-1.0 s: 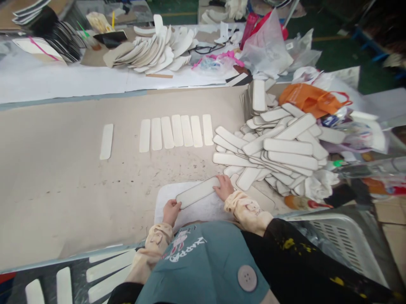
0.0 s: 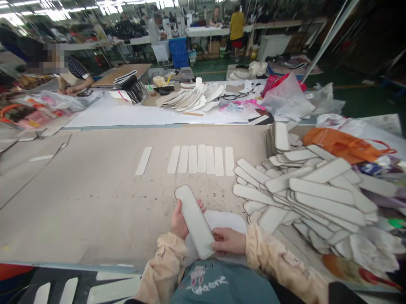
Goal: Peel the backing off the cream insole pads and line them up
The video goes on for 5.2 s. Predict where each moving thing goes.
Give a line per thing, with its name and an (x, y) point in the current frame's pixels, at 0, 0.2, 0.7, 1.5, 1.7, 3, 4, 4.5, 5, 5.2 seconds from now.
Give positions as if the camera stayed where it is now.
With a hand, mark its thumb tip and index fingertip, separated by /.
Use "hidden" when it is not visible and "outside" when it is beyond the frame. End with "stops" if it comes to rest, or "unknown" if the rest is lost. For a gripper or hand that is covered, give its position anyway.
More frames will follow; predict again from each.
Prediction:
cream insole pad with dark edge: (195, 221) (201, 226) (210, 230) (212, 228) (213, 228) (217, 220) (223, 217) (222, 221) (220, 221) (215, 224)
left hand: (180, 199)/(197, 199) (188, 199)/(208, 204) (201, 201)/(221, 211) (207, 200)/(207, 204) (207, 199)/(207, 203) (212, 201)/(213, 206) (222, 208)/(222, 201) (220, 207)/(217, 208) (211, 230)/(211, 230) (196, 229)/(197, 223)
right hand: (211, 244)/(208, 236) (218, 206)/(213, 196) (213, 194)/(211, 192) (218, 197)/(215, 193) (217, 199)/(213, 198) (225, 200)/(219, 185) (225, 201)/(227, 200) (225, 202)/(224, 202) (235, 195)/(235, 201) (235, 209)/(236, 213)

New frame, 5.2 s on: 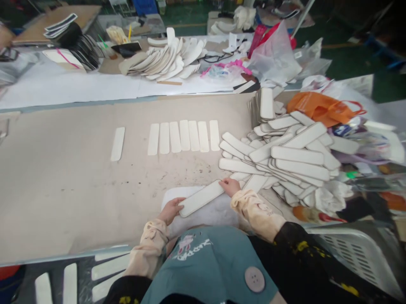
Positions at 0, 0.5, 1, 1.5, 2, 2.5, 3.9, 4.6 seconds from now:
cream insole pad with dark edge: (202, 198) (199, 201) (200, 201) (197, 201) (198, 201) (197, 203) (218, 171) (289, 154)
left hand: (184, 206)/(185, 201) (213, 215)/(212, 199) (189, 217)/(184, 203) unknown
right hand: (220, 182)/(222, 186) (218, 191)/(220, 194) (217, 191)/(219, 194) (205, 209)/(201, 195) (218, 199)/(220, 186) (216, 191)/(216, 192) (245, 174)/(245, 181) (261, 207)/(263, 201)

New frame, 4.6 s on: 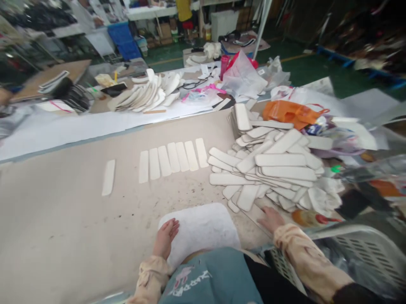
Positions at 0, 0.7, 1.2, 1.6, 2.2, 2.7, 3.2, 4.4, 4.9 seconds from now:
beige insole base with dark edge: (260, 219) (220, 222) (193, 225) stops
thin cream insole strip: (108, 177) (108, 177) (108, 177) (105, 179) (138, 224) (162, 254) (171, 258) (192, 224) (191, 225)
left hand: (172, 222)/(174, 220) (114, 217)/(116, 218) (105, 198)/(108, 200) (106, 194)/(108, 196) (112, 237)/(107, 242) (138, 264)/(133, 275) (141, 273)/(134, 284) (165, 232)/(167, 236) (166, 231)/(167, 233)

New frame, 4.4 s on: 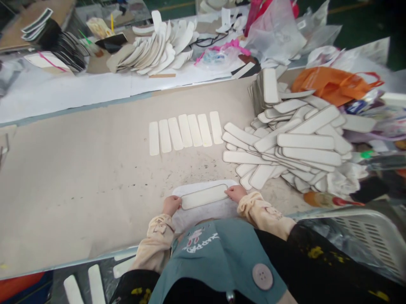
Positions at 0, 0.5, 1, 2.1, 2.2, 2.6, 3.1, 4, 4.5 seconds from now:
left hand: (179, 201)/(180, 205) (180, 200)/(181, 202) (182, 204)/(179, 205) (183, 204)/(180, 206) (183, 204)/(180, 205) (183, 204)/(179, 205) (182, 205)/(179, 205) (183, 204)/(179, 205) (183, 209)/(181, 202)
right hand: (225, 191)/(228, 196) (226, 192)/(228, 195) (226, 192)/(228, 195) (226, 191)/(228, 195) (226, 191)/(228, 195) (226, 191)/(228, 195) (226, 191)/(229, 194) (204, 211)/(199, 195) (218, 205)/(215, 190)

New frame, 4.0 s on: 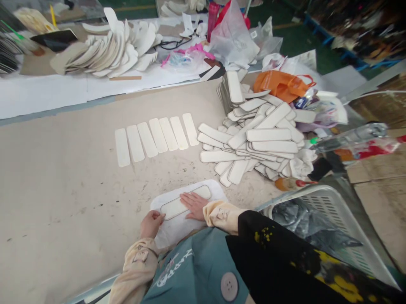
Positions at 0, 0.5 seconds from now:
right hand: (186, 218)/(179, 202) (200, 208)/(196, 193)

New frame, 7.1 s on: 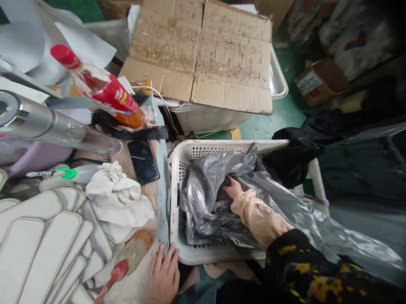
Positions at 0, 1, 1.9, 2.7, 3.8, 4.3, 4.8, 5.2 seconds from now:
stack of beige insole bases: (226, 187) outside outside outside outside stops
left hand: (173, 268)/(178, 252) outside outside outside outside outside unknown
right hand: (224, 187)/(225, 180) outside outside outside outside outside outside outside

